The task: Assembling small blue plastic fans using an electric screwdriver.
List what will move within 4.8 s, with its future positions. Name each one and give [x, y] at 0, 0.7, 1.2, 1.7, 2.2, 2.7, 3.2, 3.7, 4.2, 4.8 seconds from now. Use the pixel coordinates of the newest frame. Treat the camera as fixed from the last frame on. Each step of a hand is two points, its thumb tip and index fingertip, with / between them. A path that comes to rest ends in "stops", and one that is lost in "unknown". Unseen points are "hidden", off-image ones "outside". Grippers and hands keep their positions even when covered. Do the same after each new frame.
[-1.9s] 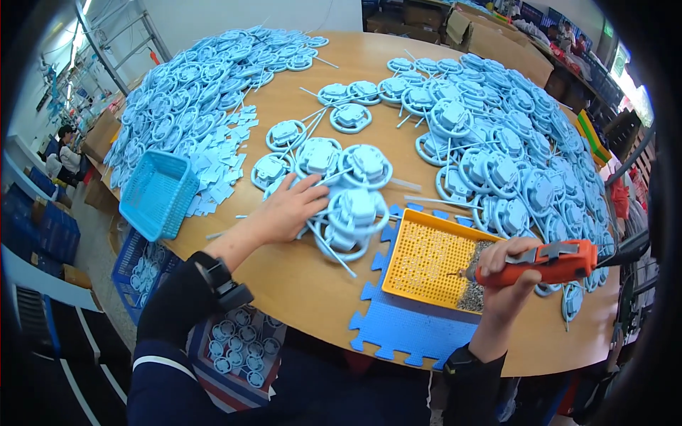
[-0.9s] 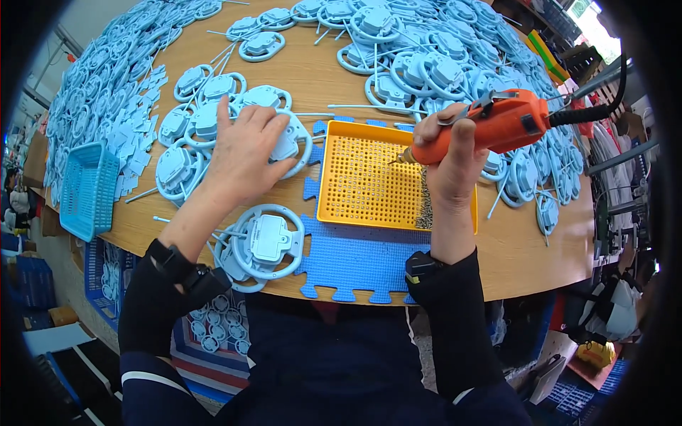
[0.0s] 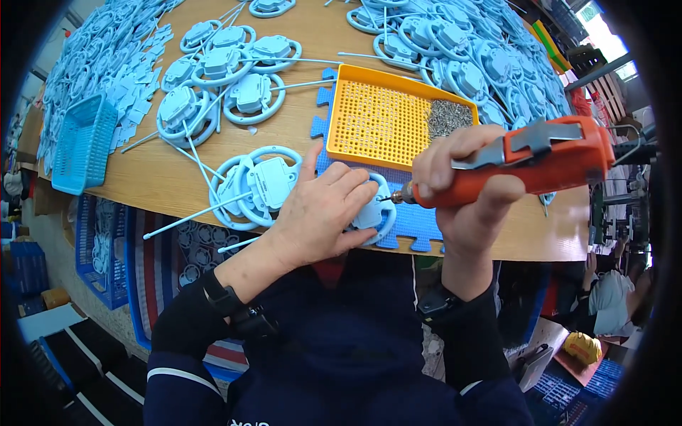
orange electric screwdriver: [514, 165] [494, 150] [498, 86] [487, 85] [512, 166] [486, 158] [499, 96] [482, 90] [530, 132] [489, 154]
small blue plastic fan: [362, 208] [362, 207] [202, 278] hidden hidden hidden hidden hidden hidden hidden
small blue plastic fan: [274, 184] [274, 184] [274, 184] [290, 193] [359, 205] [360, 207] [230, 280] hidden hidden hidden
small blue plastic fan: [238, 195] [238, 195] [238, 195] [238, 195] [238, 195] [238, 195] [238, 195] [252, 186] [361, 200] [359, 201]
left hand: [369, 231]/[374, 189] [368, 232]/[374, 192] [251, 333]/[261, 299] [291, 216]/[280, 160] [366, 226]/[357, 180] [367, 226]/[358, 182] [242, 276]/[238, 206] [238, 217]/[256, 167] [373, 223]/[360, 176] [374, 223]/[360, 178]
right hand: [532, 197]/[456, 147] [476, 180]/[429, 144] [496, 79]/[458, 71] [483, 78]/[451, 76] [554, 194]/[465, 139] [475, 186]/[424, 150] [512, 99]/[461, 84] [484, 89]/[444, 83] [575, 154]/[491, 110] [486, 181]/[446, 135]

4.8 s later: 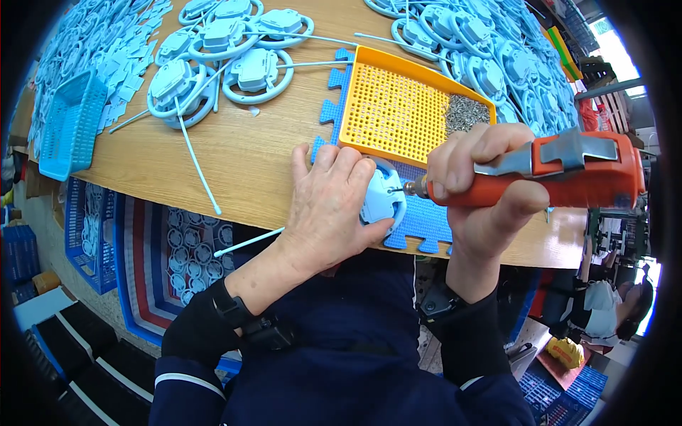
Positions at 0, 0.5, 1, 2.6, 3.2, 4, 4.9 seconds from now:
orange electric screwdriver: [535, 174] [534, 243] [571, 176] [531, 171] [510, 141] [512, 100] [529, 204]
small blue plastic fan: [371, 197] [372, 198] [215, 285] hidden hidden hidden hidden
small blue plastic fan: [176, 85] [176, 85] [176, 85] [347, 194] [339, 197] hidden hidden
small blue plastic fan: [188, 102] [188, 102] [188, 102] [188, 102] [188, 102] [223, 114] [359, 199]
left hand: [382, 220]/[372, 171] [384, 217]/[372, 171] [247, 260]/[230, 194] [359, 218]/[346, 164] [354, 223]/[342, 173] [223, 132]/[227, 84] [374, 217]/[370, 172]
right hand: [536, 208]/[485, 141] [489, 281]/[468, 183] [586, 196]/[536, 140] [567, 222]/[465, 137] [531, 173]/[438, 123] [520, 102]/[466, 86] [504, 238]/[471, 169]

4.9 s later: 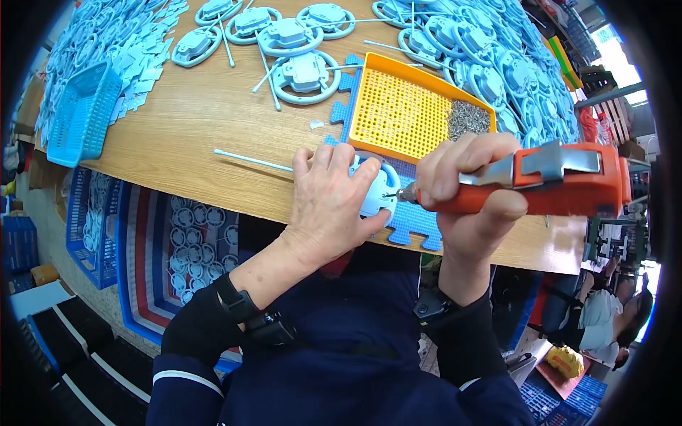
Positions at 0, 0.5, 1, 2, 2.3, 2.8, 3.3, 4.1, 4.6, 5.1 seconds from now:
orange electric screwdriver: [522, 182] [533, 169] [527, 100] [575, 166] [553, 215] [544, 226] [568, 193] [508, 89] [510, 95] [549, 187]
small blue plastic fan: [365, 192] [320, 225] hidden hidden hidden hidden hidden hidden hidden hidden
small blue plastic fan: [290, 36] [290, 36] [289, 35] [387, 202] [394, 198] [395, 200] [300, 235] hidden hidden hidden
small blue plastic fan: [305, 76] [305, 76] [305, 76] [305, 76] [305, 76] [305, 76] [305, 76] [297, 93] [375, 189] [384, 193]
left hand: [379, 212]/[376, 168] [336, 242]/[330, 195] [295, 42]/[291, 11] [379, 245]/[383, 198] [394, 227]/[393, 196] [397, 230]/[398, 187] [309, 265]/[306, 211] [293, 110]/[304, 78] [377, 231]/[377, 174] [393, 216]/[379, 171]
right hand: [501, 208]/[470, 156] [549, 199]/[481, 156] [528, 98]/[485, 80] [602, 182]/[540, 127] [572, 248]/[513, 182] [542, 268]/[493, 193] [586, 217]/[531, 164] [515, 92]/[469, 79] [498, 83]/[468, 79] [569, 211]/[504, 156]

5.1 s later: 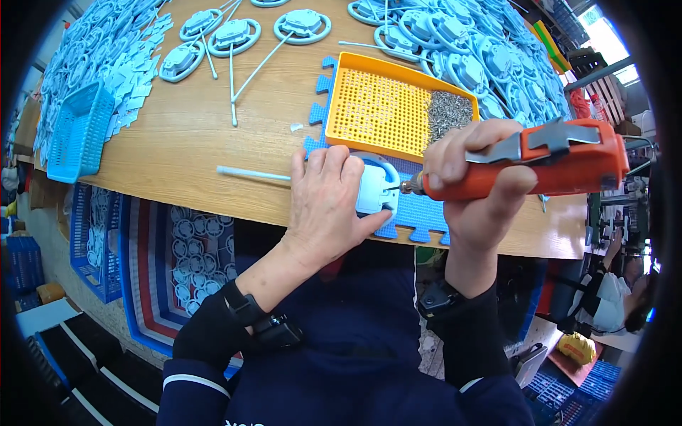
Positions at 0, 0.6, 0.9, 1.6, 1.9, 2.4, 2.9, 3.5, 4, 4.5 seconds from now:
orange electric screwdriver: [524, 164] [504, 168] [497, 138] [491, 86] [486, 90] [491, 93] [557, 162] [518, 168] [488, 144] [512, 160]
small blue plastic fan: [365, 190] [366, 189] [345, 198] hidden hidden hidden hidden hidden hidden hidden
small blue plastic fan: [303, 26] [303, 26] [303, 26] [306, 25] [300, 41] [337, 185] [352, 195] [349, 195] [350, 190] [350, 187]
left hand: [378, 212]/[359, 169] [381, 217]/[363, 171] [361, 224]/[349, 179] [322, 28]/[292, 9] [303, 46]/[287, 23] [343, 225]/[347, 167] [380, 189]/[377, 178] [363, 216]/[357, 159] [362, 217]/[359, 163] [372, 207]/[371, 184]
right hand: [548, 186]/[474, 138] [487, 186]/[445, 142] [487, 154]/[442, 137] [514, 115]/[453, 84] [500, 127]/[443, 94] [489, 99]/[444, 88] [602, 211]/[522, 130] [509, 196]/[457, 140] [485, 165]/[424, 134] [580, 214]/[483, 137]

